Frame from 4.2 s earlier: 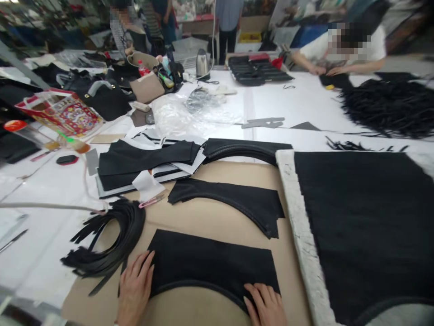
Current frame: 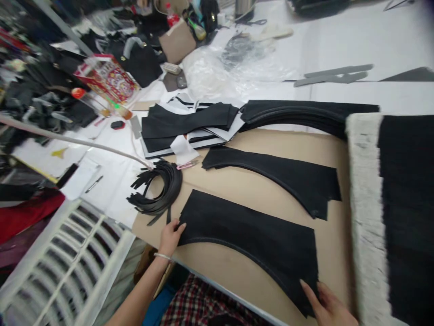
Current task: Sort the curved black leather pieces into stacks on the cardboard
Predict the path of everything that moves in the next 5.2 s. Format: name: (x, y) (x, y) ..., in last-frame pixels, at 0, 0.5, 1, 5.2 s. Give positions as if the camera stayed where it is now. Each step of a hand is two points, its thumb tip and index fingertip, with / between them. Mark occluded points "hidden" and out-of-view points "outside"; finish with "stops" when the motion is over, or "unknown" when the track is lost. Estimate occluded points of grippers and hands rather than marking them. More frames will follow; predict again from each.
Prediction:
wide bunch of overlapping curved black leather pieces: (245, 235) (240, 232) (234, 227) outside
left hand: (184, 225)/(178, 231) (180, 224)/(178, 230) (179, 224)/(175, 221) outside/(431, 324)

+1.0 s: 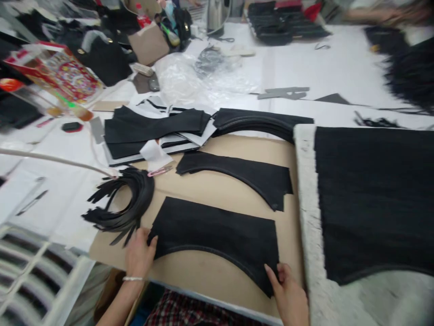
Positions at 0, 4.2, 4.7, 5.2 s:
wide bunch of overlapping curved black leather pieces: (214, 231) outside outside outside
left hand: (157, 234)/(153, 232) (403, 316)/(366, 290) (402, 317)/(375, 294) (365, 288)/(349, 273)

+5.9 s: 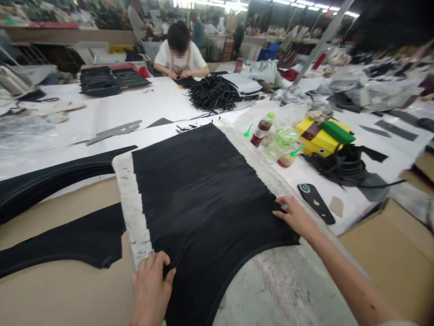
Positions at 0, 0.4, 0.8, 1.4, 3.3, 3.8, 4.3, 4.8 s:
wide bunch of overlapping curved black leather pieces: (227, 248) (229, 243) (228, 246) (233, 244) (237, 250) (235, 251) stops
curved black leather piece: (58, 246) (58, 246) (58, 246) (58, 246) (58, 246) (58, 246) outside outside
left hand: (167, 266)/(169, 262) (176, 271)/(170, 266) (179, 288)/(180, 280) (184, 304)/(180, 319) unknown
right hand: (276, 210)/(277, 203) (276, 210)/(282, 207) (275, 211)/(282, 207) (275, 210)/(282, 206) (271, 249)/(268, 232) unknown

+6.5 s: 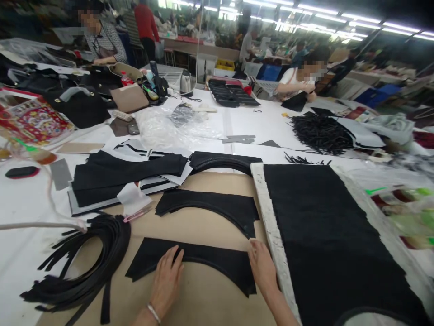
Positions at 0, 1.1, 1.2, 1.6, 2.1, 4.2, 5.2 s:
curved black leather piece: (191, 254) (199, 246) (199, 246) (199, 246) (199, 246) (199, 246) hidden
curved black leather piece: (208, 201) (208, 199) (208, 198) (211, 199) (199, 233) (193, 262) (200, 258)
left hand: (180, 264)/(185, 252) (237, 222)/(241, 218) (238, 222)/(241, 219) (211, 198)/(215, 198) (159, 211)/(163, 204) (142, 266)/(140, 262) (140, 259)/(133, 266)
right hand: (251, 248)/(248, 244) (246, 202)/(246, 206) (247, 200)/(246, 204) (248, 222)/(245, 228) (253, 272)/(248, 275) (246, 272)/(249, 275) (247, 269)/(251, 262)

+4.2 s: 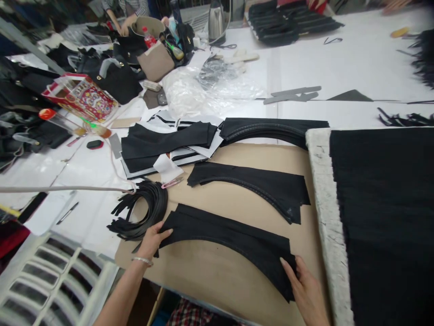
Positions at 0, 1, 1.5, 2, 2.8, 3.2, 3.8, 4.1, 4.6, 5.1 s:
curved black leather piece: (222, 235) (229, 232) (226, 228) (226, 228) (232, 231) (237, 230) (226, 226) stops
curved black leather piece: (250, 180) (250, 180) (250, 180) (250, 180) (250, 180) (250, 180) (250, 180) (250, 180) (250, 180) (247, 171)
left hand: (175, 230)/(175, 225) (175, 221)/(171, 226) (176, 221)/(172, 222) (177, 219)/(171, 217) (213, 236)/(223, 230) (215, 235)/(221, 228) (244, 221)/(253, 221) (263, 213)/(276, 208) (267, 210)/(280, 201) (282, 197)/(286, 198)
right hand: (284, 260)/(287, 263) (285, 257)/(290, 250) (291, 259)/(292, 250) (291, 258)/(292, 249) (257, 260)/(254, 246) (259, 254)/(254, 243) (286, 206)/(286, 201) (286, 204)/(285, 203) (287, 199)/(286, 203) (292, 197)/(288, 202)

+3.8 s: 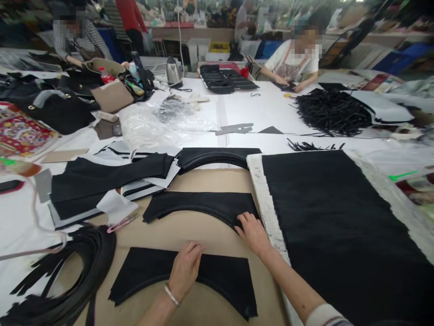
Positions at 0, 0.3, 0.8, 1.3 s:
left hand: (199, 252)/(209, 249) (218, 238)/(229, 230) (223, 233)/(233, 222) (230, 218)/(235, 218)

